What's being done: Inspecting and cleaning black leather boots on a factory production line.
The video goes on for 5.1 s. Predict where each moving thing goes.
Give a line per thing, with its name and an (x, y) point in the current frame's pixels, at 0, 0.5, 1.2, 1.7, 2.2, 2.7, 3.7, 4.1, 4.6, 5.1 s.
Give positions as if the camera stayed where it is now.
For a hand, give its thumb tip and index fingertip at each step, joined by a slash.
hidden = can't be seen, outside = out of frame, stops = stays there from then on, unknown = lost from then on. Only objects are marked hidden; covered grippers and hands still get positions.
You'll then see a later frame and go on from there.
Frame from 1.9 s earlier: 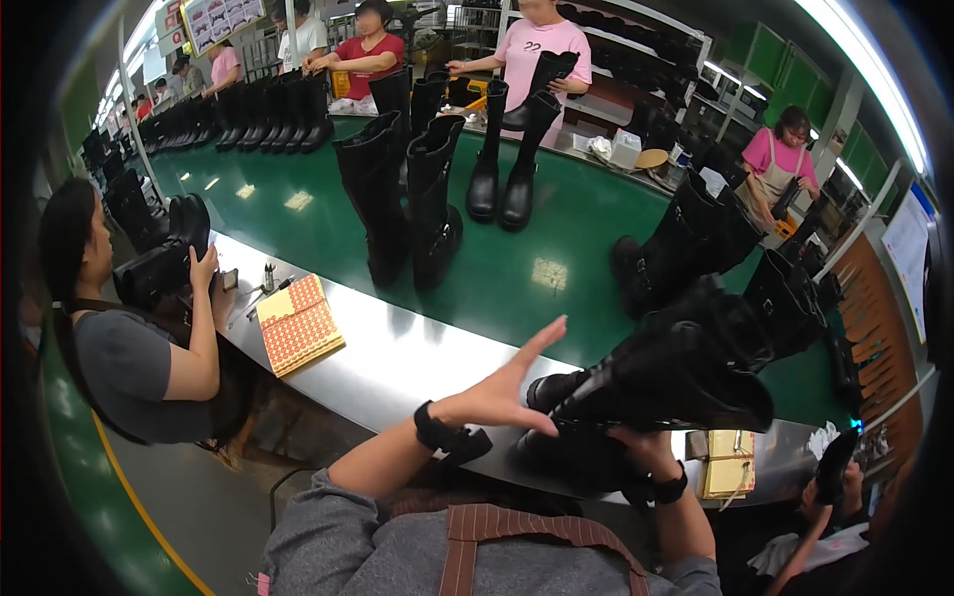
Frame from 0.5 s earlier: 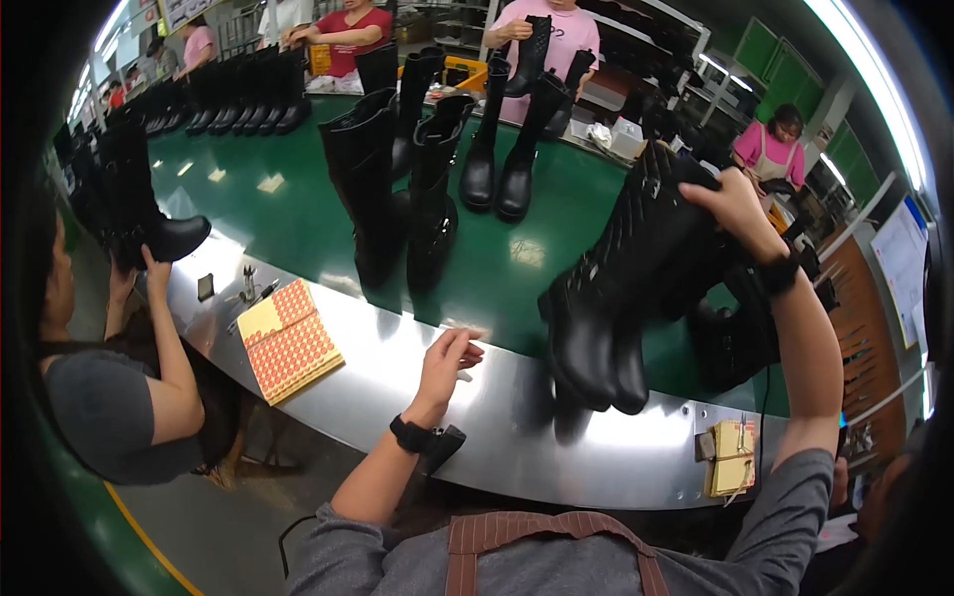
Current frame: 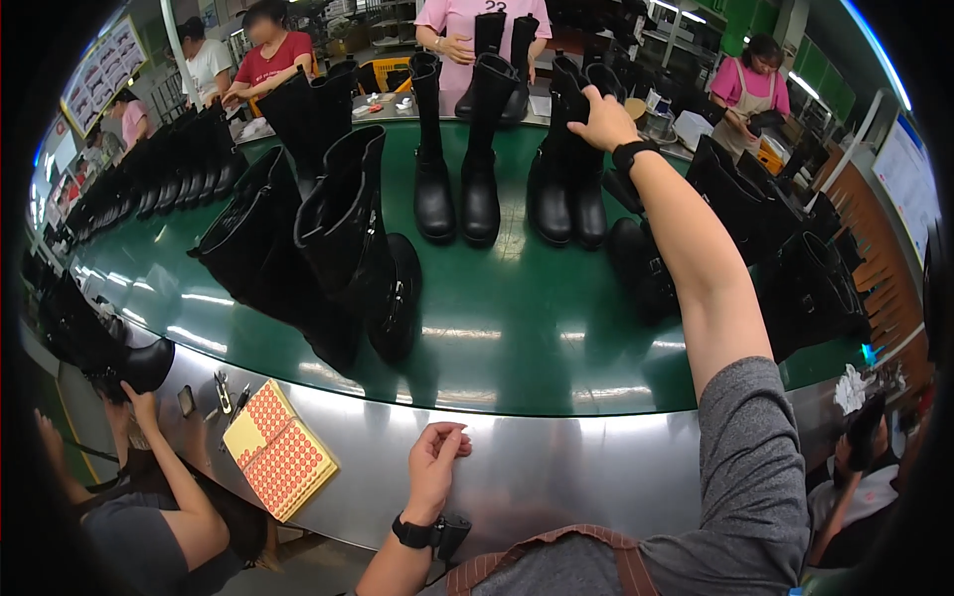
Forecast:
black quilted tall boot: (553, 161) (550, 154) (538, 166) (543, 224) (559, 380) (617, 462) (658, 515) (685, 502) (602, 253) (520, 148)
small brown square rubber pad: (742, 449) (742, 449) (742, 449) (742, 449) (742, 449) (759, 434) (644, 522) (670, 497) (692, 473) (707, 456)
left hand: (452, 430)/(460, 427) (453, 434)/(459, 431) (461, 440)/(462, 435) (462, 429)/(464, 423) (503, 457)/(551, 435) (517, 471)/(572, 452) (536, 485)/(587, 473) (551, 479)/(599, 445) (449, 410)/(450, 379) (428, 413)/(441, 398)
right hand: (571, 122)/(583, 95) (571, 208)/(595, 182) (526, 236)/(561, 215) (530, 299)/(540, 322) (661, 470)/(667, 459) (760, 433)/(760, 429) (647, 513)/(664, 503) (694, 455)/(698, 442) (573, 335)/(553, 344) (514, 212)/(512, 219)

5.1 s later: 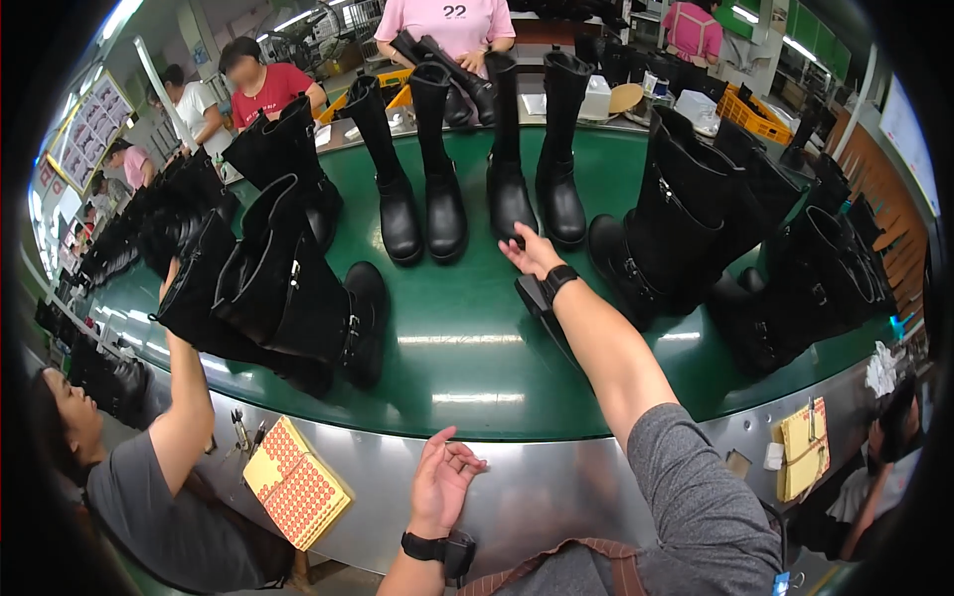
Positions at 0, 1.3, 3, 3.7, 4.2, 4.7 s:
black quilted tall boot: (507, 161) (487, 191) stops
black quilted tall boot: (559, 152) (555, 144) (660, 563) (603, 574) (603, 595) (581, 594)
left hand: (436, 447)/(451, 430) (452, 449)/(463, 435) (590, 479)/(645, 457) (541, 494)/(602, 460) (534, 508)/(600, 464) (539, 511)/(587, 468)
right hand: (516, 225)/(515, 231) (560, 194)/(556, 208) (813, 430)/(822, 413) (804, 424)/(807, 417) unknown

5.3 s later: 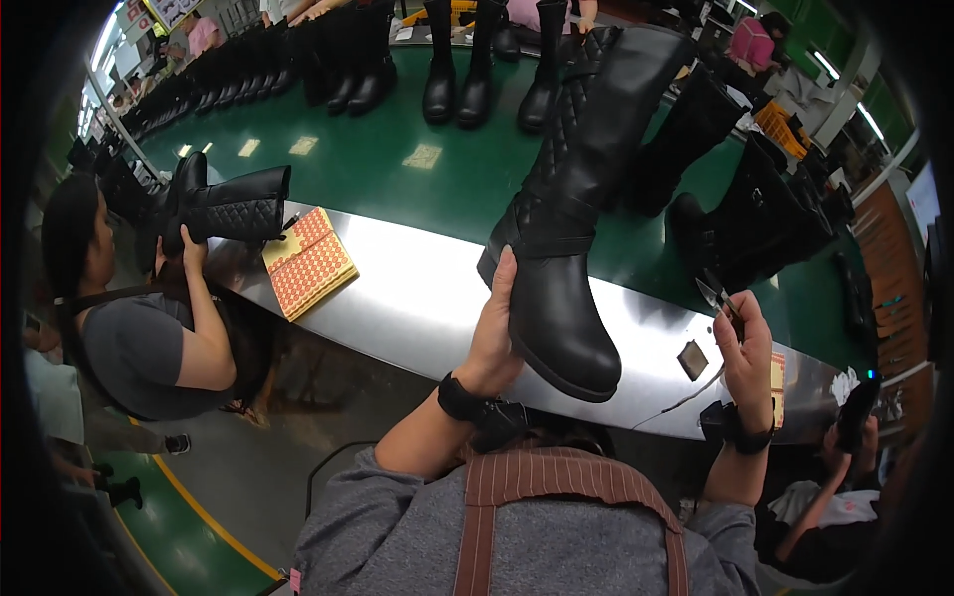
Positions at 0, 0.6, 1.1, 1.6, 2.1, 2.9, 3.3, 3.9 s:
black quilted tall boot: (566, 209) (573, 210) (576, 210) (577, 215) (579, 220) (591, 220) (597, 228) (583, 224)
metal thread snips: (720, 299) (675, 252) (621, 220) (628, 224) (625, 239) (675, 222) (735, 175) (705, 226)
left hand: (504, 253)/(555, 258) (515, 261)/(548, 255) (523, 268)/(513, 243) unknown
right hand: (715, 315)/(724, 320) (673, 268)/(693, 258) (625, 236)/(653, 231) (634, 241)/(662, 242) (629, 255)/(656, 254) (656, 238)/(693, 242) (668, 175)/(721, 171) (687, 238)/(710, 245)

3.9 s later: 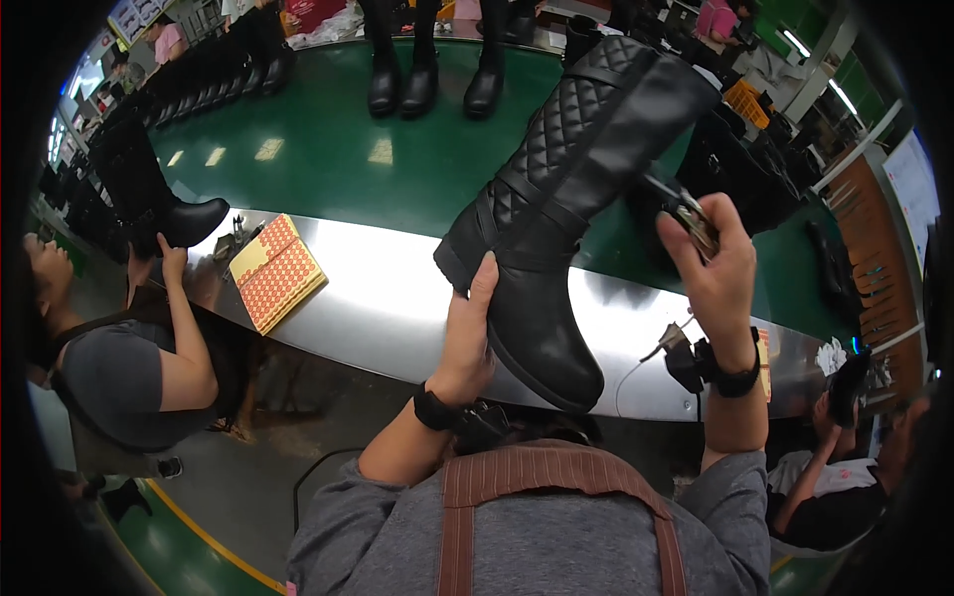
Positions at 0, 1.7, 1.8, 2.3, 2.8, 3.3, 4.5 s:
black quilted tall boot: (555, 216) (382, 110) (392, 90) (505, 45) stops
metal thread snips: (686, 213) (743, 333) stops
left hand: (488, 261)/(505, 249) (363, 221)/(410, 201) (369, 209)/(401, 202) (372, 236)/(392, 236) (384, 243)/(395, 240) (386, 230)/(398, 232) (486, 132)/(481, 125)
right hand: (665, 224)/(689, 230) (491, 253)/(460, 274) (496, 214)/(466, 230) (514, 94)/(505, 108) (500, 103)/(524, 124) (561, 272)/(544, 279) (616, 391)/(622, 391)

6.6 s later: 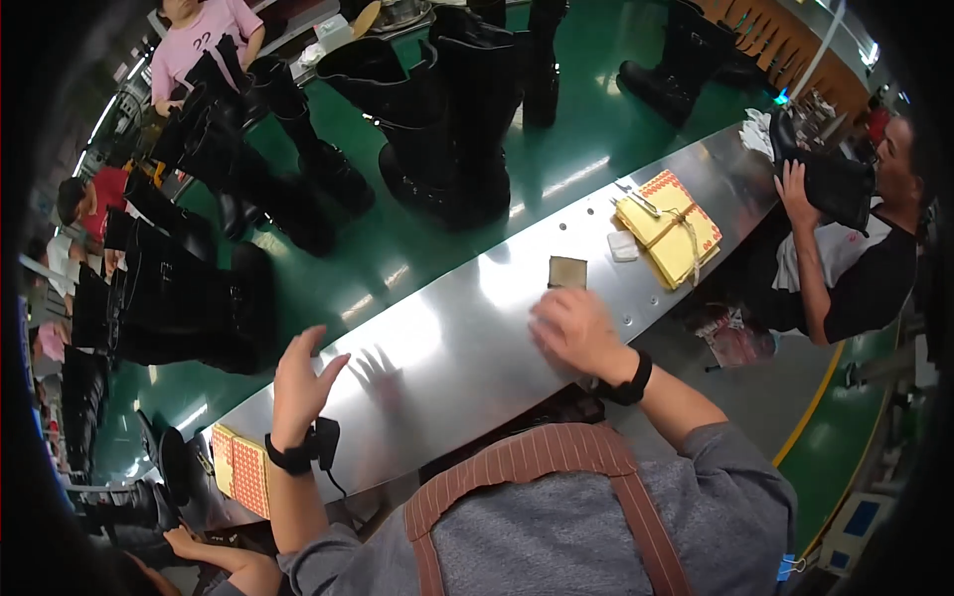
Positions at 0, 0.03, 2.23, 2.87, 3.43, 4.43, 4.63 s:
black buckled tall boot: (261, 179) (261, 179) (261, 179) (261, 179) (261, 179) (286, 387) (288, 408)
black buckled tall boot: (310, 142) (310, 142) (310, 142) (310, 142) (310, 142) (453, 291) (494, 268)
small brown square rubber pad: (566, 273) (567, 271) (621, 267) stops
right hand: (537, 338)/(539, 329) (544, 323)/(545, 311) (540, 334)/(546, 334) (538, 335)/(546, 336) (542, 335)/(549, 335) (468, 385)/(453, 328) (502, 324)/(505, 296)

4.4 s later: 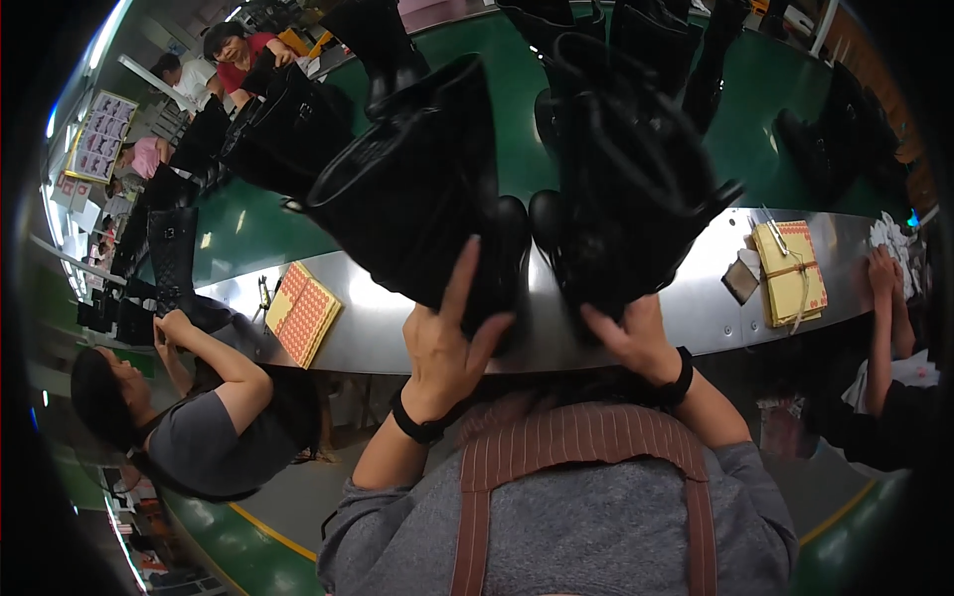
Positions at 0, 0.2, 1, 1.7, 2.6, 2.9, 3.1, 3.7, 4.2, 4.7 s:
black buckled tall boot: (432, 216) (416, 241) (429, 213) (471, 211) (488, 220) (483, 283) (474, 278) (471, 247) (456, 222) (482, 222)
black buckled tall boot: (619, 209) (664, 202) (747, 207) stops
left hand: (513, 327)/(468, 256) (486, 303)/(384, 332) (460, 337)/(343, 280) (446, 266)/(431, 234) (460, 373)/(479, 339) (401, 451)/(432, 443) (387, 444)/(417, 432) (430, 381)/(453, 342) (527, 330)/(460, 282) (530, 324)/(516, 303)
right hand: (582, 309)/(594, 250) (637, 267)/(648, 245) (724, 330)/(756, 314) (481, 205)/(510, 196) (531, 250)/(548, 179) (541, 190)/(528, 183) (544, 189)/(530, 179) (550, 189)/(536, 180) (549, 303)/(558, 295) (541, 268)/(555, 301)

